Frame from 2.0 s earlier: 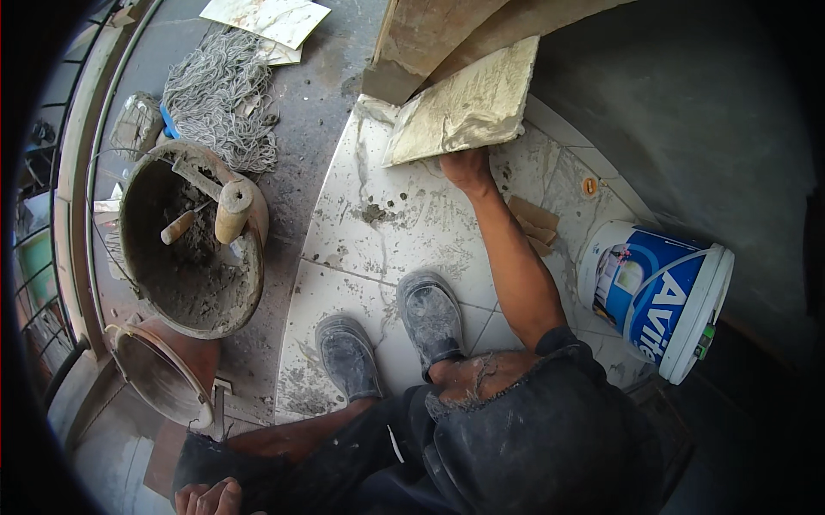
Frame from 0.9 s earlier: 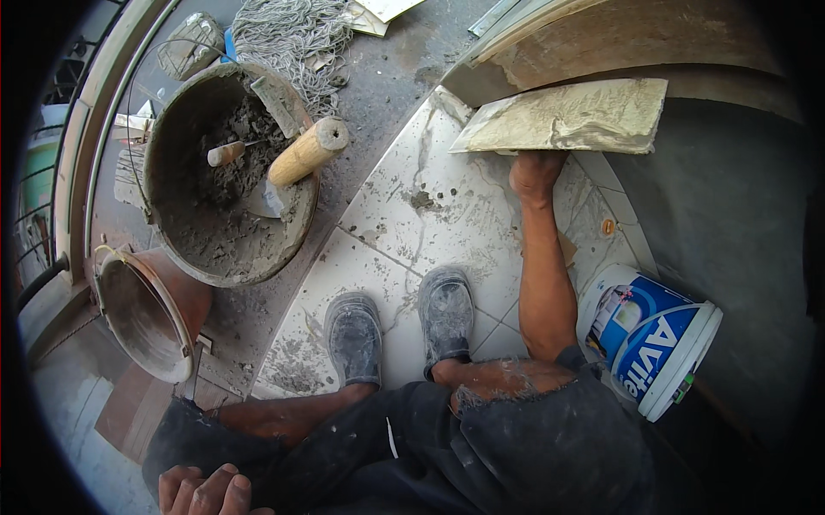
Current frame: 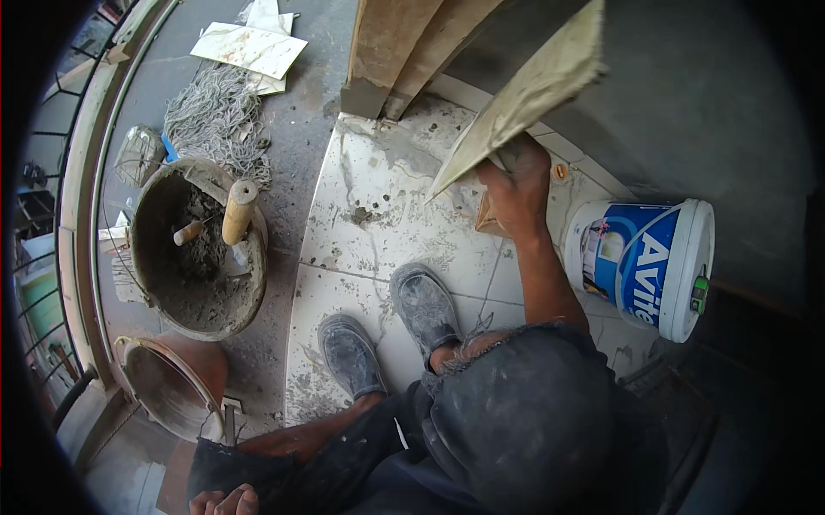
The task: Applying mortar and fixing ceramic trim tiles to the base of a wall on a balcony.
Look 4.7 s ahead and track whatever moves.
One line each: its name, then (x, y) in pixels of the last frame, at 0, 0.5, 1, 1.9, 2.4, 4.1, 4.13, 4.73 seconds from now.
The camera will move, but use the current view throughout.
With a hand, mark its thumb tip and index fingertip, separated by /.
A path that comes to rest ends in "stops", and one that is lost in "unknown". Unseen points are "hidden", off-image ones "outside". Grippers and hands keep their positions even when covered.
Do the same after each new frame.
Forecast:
rectangular plastering float with white handle: (528, 98) (485, 163) (452, 152) (163, 388) (163, 368) (461, 129) (460, 128) (455, 121)
left hand: outside/(254, 494) (242, 507)/(225, 497) outside/(269, 495) outside outside outside/(371, 497) outside/(372, 496) outside/(371, 499)
right hand: (474, 154)/(479, 148) (481, 222)/(477, 200) (461, 191)/(470, 168) (186, 433)/(180, 429) (174, 417)/(166, 408) (472, 169)/(485, 160) (472, 168)/(484, 158) (464, 162)/(478, 151)

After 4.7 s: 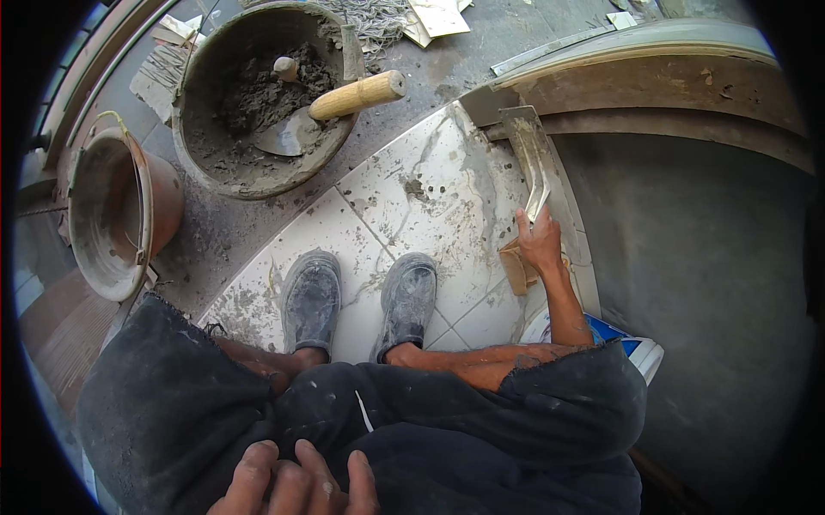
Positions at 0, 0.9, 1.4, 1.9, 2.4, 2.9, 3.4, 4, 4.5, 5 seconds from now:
rectangular plastering float with white handle: (535, 175) (520, 152) (505, 162) (502, 165) (521, 151) (512, 156) (554, 194) (505, 247) (432, 193) (428, 182)
left hand: (323, 512)/(350, 463) outside/(348, 465) outside/(350, 465) outside/(347, 466) outside/(346, 464) outside/(348, 463) outside/(346, 466) (288, 473)/(330, 432) (244, 430)/(270, 386) (248, 441)/(276, 398)
right hand: (520, 208)/(533, 208) (504, 186)/(517, 187) (497, 192)/(512, 192) (494, 199)/(508, 201) (498, 186)/(513, 190) (502, 190)/(517, 191) (521, 233)/(531, 229) (517, 272)/(497, 277) (447, 199)/(429, 217) (446, 189)/(427, 205)

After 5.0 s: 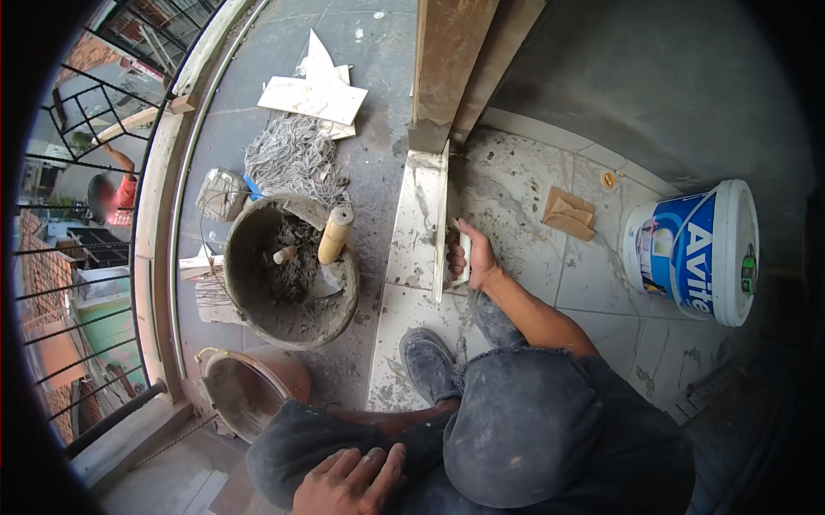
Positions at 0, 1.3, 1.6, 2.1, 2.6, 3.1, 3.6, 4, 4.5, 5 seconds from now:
rectangular plastering float with white handle: (443, 225) (456, 215) (448, 219) (445, 220) (442, 219) (444, 218) (448, 228) (445, 220) (443, 220) (454, 213)
left hand: (397, 482)/(400, 448) (397, 497)/(402, 465) (397, 497)/(401, 465) (407, 498)/(402, 468) unknown
right hand: (460, 218)/(457, 240) (474, 215)/(469, 243) (466, 219)/(464, 244) (464, 215)/(461, 242) (460, 213)/(454, 233) (460, 213)/(456, 235) (463, 226)/(461, 253) (459, 217)/(456, 237) (460, 216)/(455, 236) (476, 209)/(468, 235)

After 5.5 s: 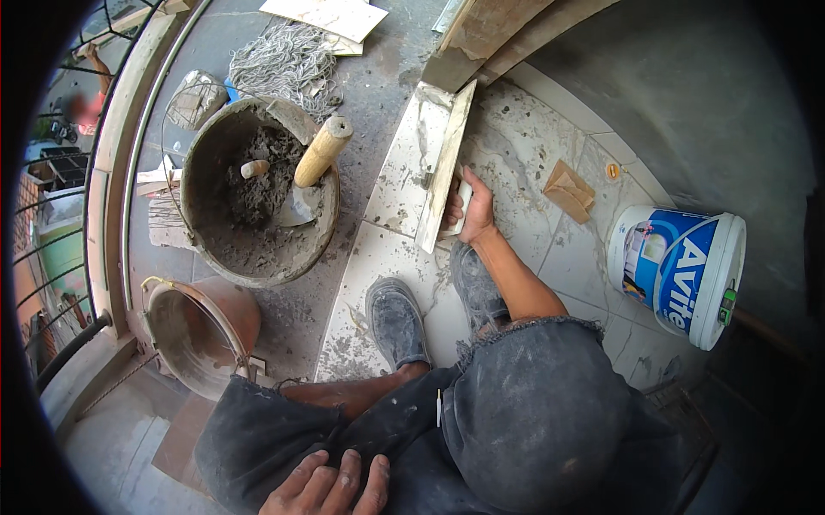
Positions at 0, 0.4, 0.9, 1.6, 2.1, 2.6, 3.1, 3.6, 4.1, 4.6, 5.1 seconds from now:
rectangular plastering float with white handle: (446, 167) (445, 164) (444, 162) (541, 145) (516, 111) (284, 171) (287, 230) stops
folded brown paper pad: (569, 192) (569, 192) (569, 192) (569, 192) (569, 192) (569, 192) (569, 192) (559, 198) (520, 173) (418, 103) (427, 100)
right hand: (468, 165)/(458, 191) (467, 161)/(458, 190) (466, 159)/(455, 181) (588, 163)/(565, 182) (543, 153)/(545, 152) (307, 197)/(341, 182) (314, 216)/(326, 195) (570, 221)/(583, 181) (537, 205)/(536, 185) (521, 214)/(513, 193) (516, 229)/(509, 211)

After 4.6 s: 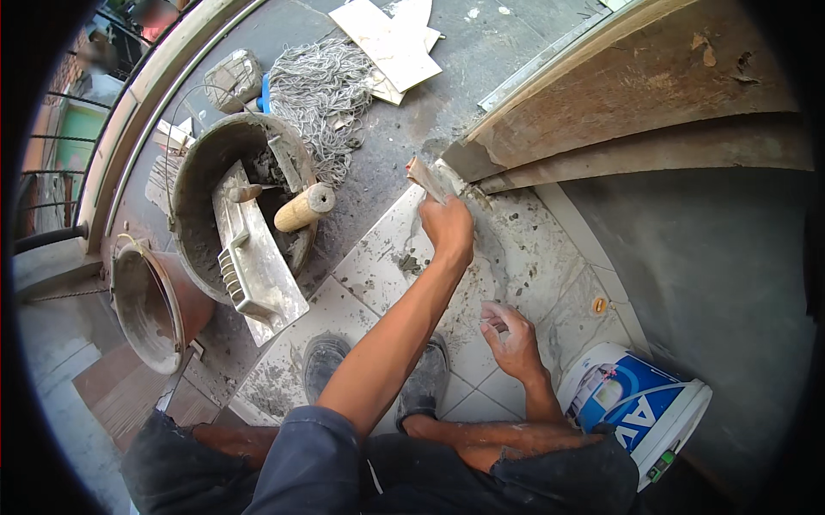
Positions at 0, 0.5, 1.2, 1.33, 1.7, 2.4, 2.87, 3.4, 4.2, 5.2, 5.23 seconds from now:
folded brown paper pad: (429, 179) (440, 178) (453, 167) (458, 158) (415, 189) (432, 183) (446, 188) (427, 176) (433, 143) (436, 90) (434, 97)
left hand: (451, 198)/(446, 190) (446, 182)/(441, 179) (445, 144)/(461, 156) (455, 132)/(467, 142) (412, 178)/(419, 177) (433, 170)/(439, 175) (448, 174)/(456, 176) (421, 170)/(425, 173) (434, 151)/(436, 149) (437, 108)/(443, 109) (431, 114)/(434, 118)
right hand: (484, 326)/(486, 303) (476, 336)/(476, 317) (469, 342)/(469, 323) (468, 342)/(468, 323) (464, 342)/(464, 324) (462, 342)/(462, 323) (471, 340)/(473, 320) (462, 341)/(463, 321) (478, 344)/(479, 328) (486, 344)/(488, 329) (484, 344)/(486, 329)

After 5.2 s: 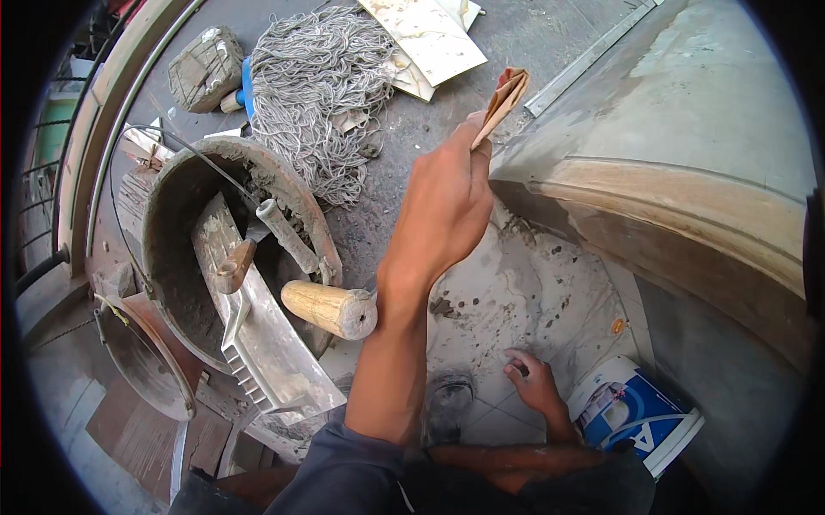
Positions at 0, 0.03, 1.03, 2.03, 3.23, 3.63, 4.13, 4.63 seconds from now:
folded brown paper pad: (500, 107) (492, 112) (492, 209) (457, 246) (463, 313) (480, 318) (509, 310) (530, 236)
left hand: (511, 146)/(508, 138) (494, 147)/(490, 143) (491, 199)/(494, 195) (453, 235)/(459, 224) (464, 318)/(467, 276) (473, 317)/(476, 300) (464, 296)/(465, 278) (461, 300)/(458, 284)
right hand: (507, 370)/(510, 353) (505, 370)/(508, 353) (489, 373)/(491, 356) (479, 372)/(480, 355) (480, 372)/(480, 351) (509, 352)/(495, 322) (507, 336)/(510, 308) (515, 243)/(525, 226)

